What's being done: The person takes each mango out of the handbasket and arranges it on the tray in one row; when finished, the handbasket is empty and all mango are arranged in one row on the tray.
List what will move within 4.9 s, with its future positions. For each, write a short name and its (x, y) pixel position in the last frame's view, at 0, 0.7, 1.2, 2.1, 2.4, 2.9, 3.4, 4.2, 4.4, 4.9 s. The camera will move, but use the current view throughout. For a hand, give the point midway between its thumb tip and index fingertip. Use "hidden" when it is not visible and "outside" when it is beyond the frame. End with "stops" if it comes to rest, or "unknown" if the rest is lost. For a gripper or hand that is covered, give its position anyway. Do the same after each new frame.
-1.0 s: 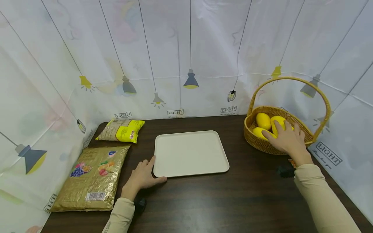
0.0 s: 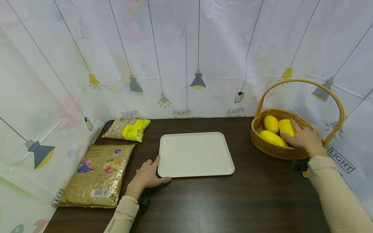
yellow mango: (287, 129) (287, 128) (284, 125) (240, 130) (223, 138) (200, 148) (187, 148) (169, 145) (166, 144) (166, 145)
right hand: (290, 124) (290, 124) (286, 121) (245, 128) (227, 135) (206, 144) (191, 146) (174, 145) stops

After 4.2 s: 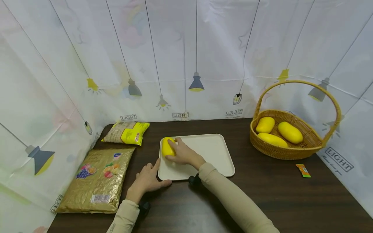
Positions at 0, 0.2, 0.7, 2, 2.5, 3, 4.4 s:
right hand: (174, 147) (171, 147) (171, 147) (234, 128) (272, 127) (276, 130) (270, 134)

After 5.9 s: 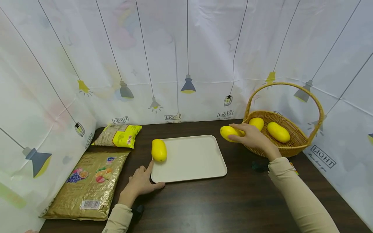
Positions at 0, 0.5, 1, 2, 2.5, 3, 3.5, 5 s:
yellow mango: (232, 134) (211, 143) (197, 149) (189, 152) (179, 151) (174, 146) stops
right hand: (234, 130) (214, 140) (200, 145) (195, 149) (183, 149) (179, 142) (177, 142) (237, 124)

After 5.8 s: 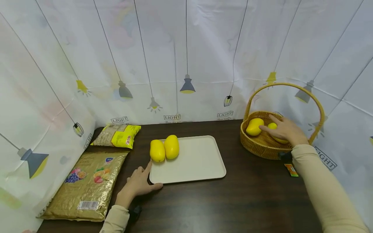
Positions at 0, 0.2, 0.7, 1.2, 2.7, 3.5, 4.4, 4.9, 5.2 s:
yellow mango: (278, 133) (278, 133) (279, 133) (278, 133) (275, 126) (265, 123) (231, 134) (211, 146) (203, 147)
right hand: (269, 121) (272, 121) (274, 119) (275, 121) (272, 121) (262, 119) (230, 129) (210, 140) (204, 142)

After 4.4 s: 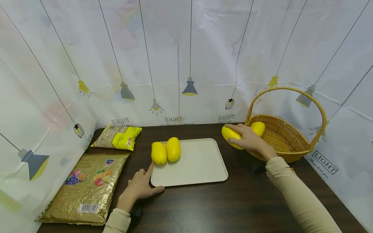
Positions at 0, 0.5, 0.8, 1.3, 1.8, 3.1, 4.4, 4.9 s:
yellow mango: (234, 137) (213, 148) (205, 150) (196, 152) (190, 152) stops
right hand: (232, 132) (212, 143) (206, 145) (197, 147) (192, 148) (194, 144) (249, 125) (258, 120)

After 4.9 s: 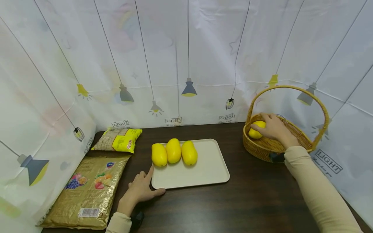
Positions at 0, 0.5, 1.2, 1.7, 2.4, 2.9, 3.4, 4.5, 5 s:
yellow mango: (257, 129) (257, 129) (257, 129) (256, 130) (256, 129) (257, 129) (263, 126) (258, 132) (237, 142)
right hand: (259, 119) (261, 117) (258, 115) (256, 121) (257, 125) (259, 125) (265, 123) (261, 129) (240, 140)

